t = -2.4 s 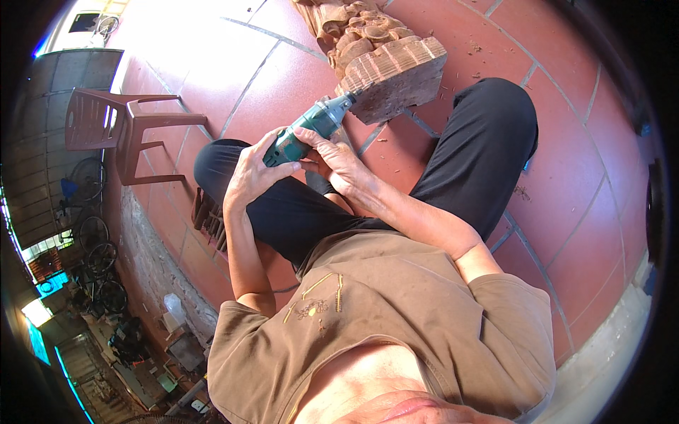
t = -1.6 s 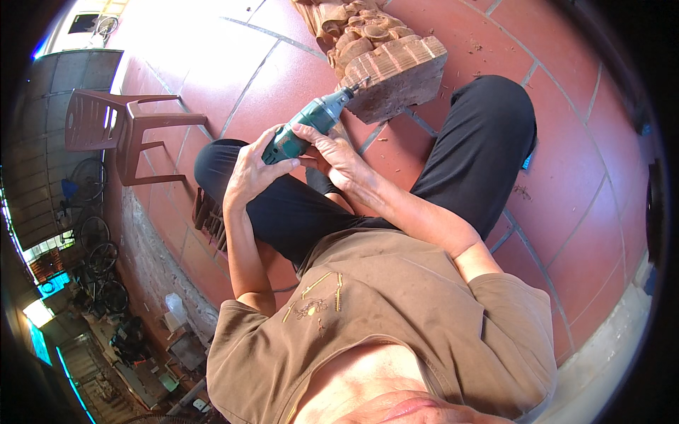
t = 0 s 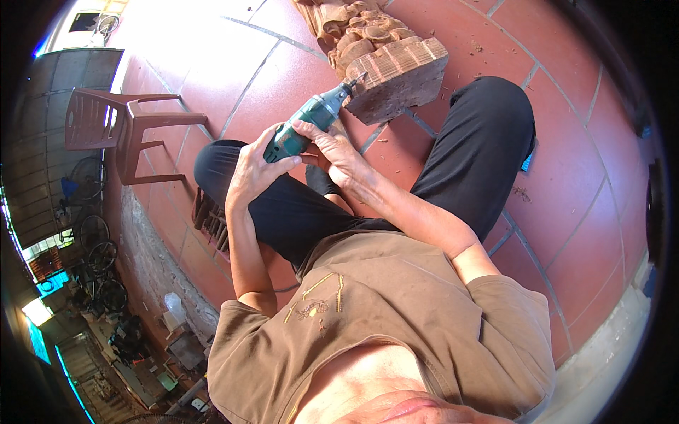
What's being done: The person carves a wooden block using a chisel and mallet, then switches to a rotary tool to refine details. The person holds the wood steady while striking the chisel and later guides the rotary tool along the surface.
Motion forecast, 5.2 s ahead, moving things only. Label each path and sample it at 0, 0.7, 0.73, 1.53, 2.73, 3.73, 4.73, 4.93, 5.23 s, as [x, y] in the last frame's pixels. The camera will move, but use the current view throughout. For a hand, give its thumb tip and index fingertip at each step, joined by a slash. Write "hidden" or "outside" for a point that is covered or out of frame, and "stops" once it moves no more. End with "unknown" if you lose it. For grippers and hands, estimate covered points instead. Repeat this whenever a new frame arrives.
teal rotary tool: [307, 120] [306, 123] [306, 123] [305, 112] [304, 109] [306, 112] [304, 109] stops
left hand: [299, 160]/[287, 126] [300, 162]/[288, 128] [300, 162]/[288, 128] [299, 152]/[285, 121] [301, 148]/[286, 118] [301, 152]/[285, 120] [300, 149]/[281, 117] stops
right hand: [298, 124]/[297, 122] [299, 125]/[298, 123] [299, 125]/[298, 123] [295, 115]/[297, 111] [296, 111]/[297, 108] [298, 113]/[296, 114] [297, 108]/[293, 109] stops

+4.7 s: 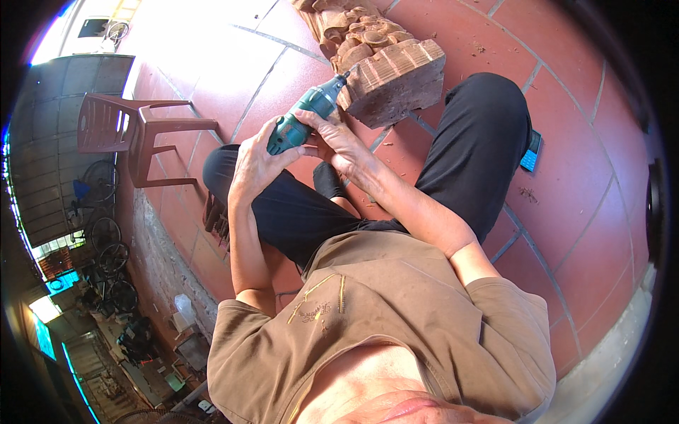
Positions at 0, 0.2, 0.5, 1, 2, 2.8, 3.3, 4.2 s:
teal rotary tool: [307, 112] [306, 111] [304, 110] [304, 115] [304, 115] [308, 129] [308, 130] [306, 124]
left hand: [303, 151]/[285, 121] [302, 150]/[284, 120] [300, 150]/[283, 118] [299, 152]/[284, 119] [300, 154]/[283, 121] [301, 167]/[286, 132] stops
right hand: [300, 112]/[296, 113] [300, 110]/[296, 112] [299, 109]/[295, 111] [299, 115]/[294, 116] [297, 116]/[293, 118] [301, 128]/[300, 128] [301, 131]/[300, 129] [299, 125]/[298, 124]

